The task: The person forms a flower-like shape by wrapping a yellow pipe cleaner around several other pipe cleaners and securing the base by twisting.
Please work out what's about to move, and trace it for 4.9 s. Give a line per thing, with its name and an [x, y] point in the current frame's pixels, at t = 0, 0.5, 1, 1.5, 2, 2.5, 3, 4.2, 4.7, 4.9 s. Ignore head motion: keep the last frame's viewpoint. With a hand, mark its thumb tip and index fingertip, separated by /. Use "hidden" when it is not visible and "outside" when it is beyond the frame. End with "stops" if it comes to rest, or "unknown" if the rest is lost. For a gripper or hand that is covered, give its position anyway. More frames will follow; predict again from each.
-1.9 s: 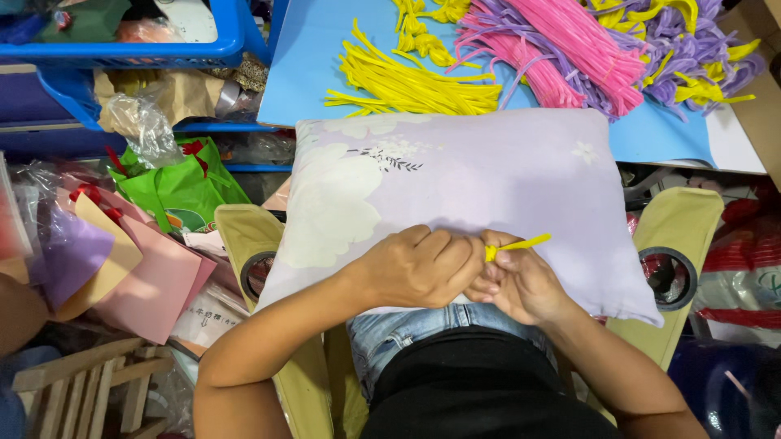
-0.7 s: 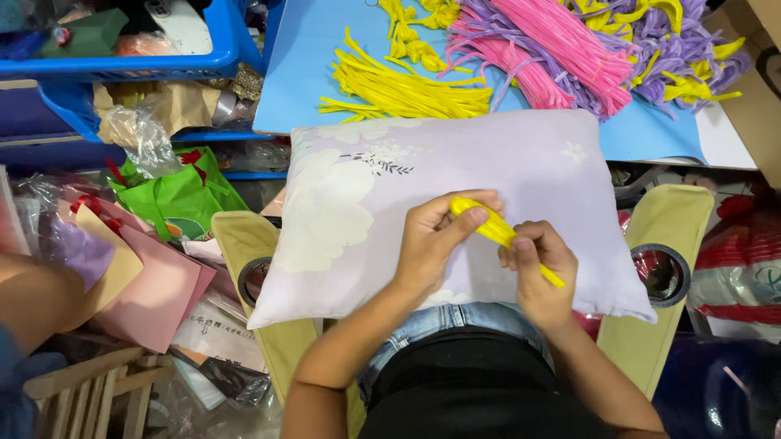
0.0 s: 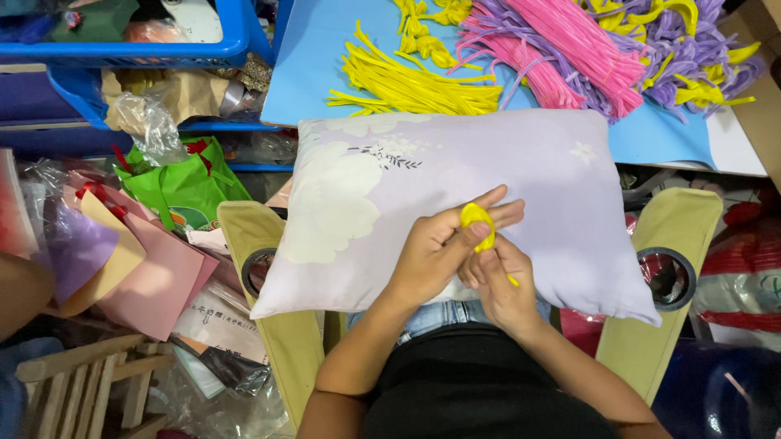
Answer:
yellow pipe cleaner flower bud: [481, 232] [433, 248] [433, 281] [447, 260] [474, 268] [484, 236] [474, 245] [484, 268] stops
left hand: [485, 222]/[505, 194] [445, 238]/[454, 261] [459, 272]/[448, 295] [458, 271]/[454, 289] [476, 280]/[463, 287] [476, 249]/[467, 264] [462, 263]/[457, 284] [462, 278]/[493, 265] [465, 276]/[490, 272] [463, 274]/[483, 272]
right hand: [485, 249]/[465, 255] [478, 258]/[476, 258] [461, 267]/[473, 267] [460, 262]/[464, 261] [483, 261]/[476, 267] [506, 222]/[501, 232] [490, 218]/[486, 231] [495, 240]/[486, 249] [498, 249]/[496, 233] [496, 249]/[490, 235]

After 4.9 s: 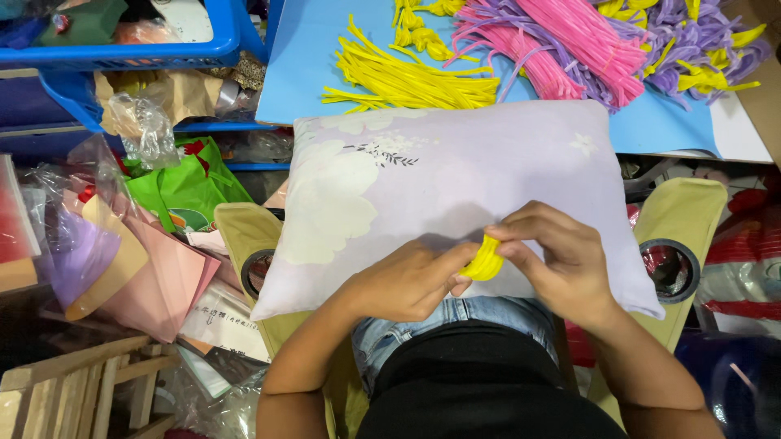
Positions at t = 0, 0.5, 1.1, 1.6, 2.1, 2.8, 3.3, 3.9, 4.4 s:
yellow pipe cleaner flower bud: [484, 261] [478, 234] [477, 248] [492, 224] [483, 236] [478, 244] [479, 250] [477, 256] [485, 247]
left hand: [461, 272]/[482, 269] [469, 257]/[472, 255] [465, 263]/[481, 250] [484, 249]/[483, 239] [466, 249]/[469, 251] [473, 262]/[466, 266] [476, 270]/[459, 273] [472, 278]/[455, 278] [481, 268]/[474, 268]
right hand: [494, 246]/[488, 231] [487, 235]/[497, 182] [480, 248]/[468, 221] [500, 232]/[526, 180] [494, 252]/[527, 197] [494, 255]/[527, 214] [489, 264]/[521, 231] [484, 271]/[511, 232] [494, 262]/[523, 217]

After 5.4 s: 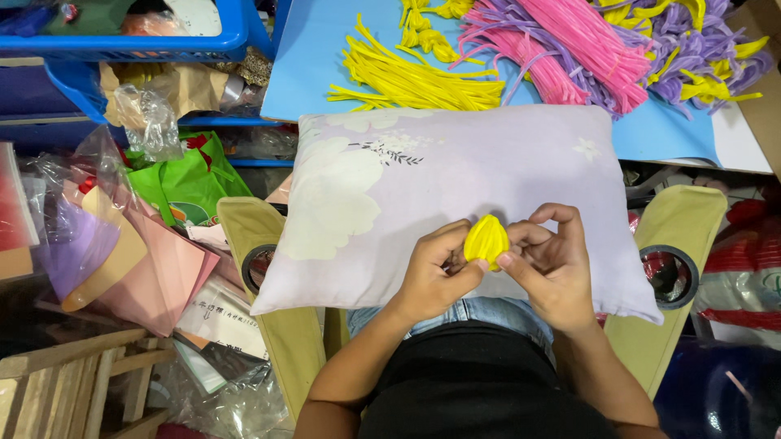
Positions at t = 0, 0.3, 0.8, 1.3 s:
left hand: [487, 260]/[471, 268] [491, 256]/[483, 257] stops

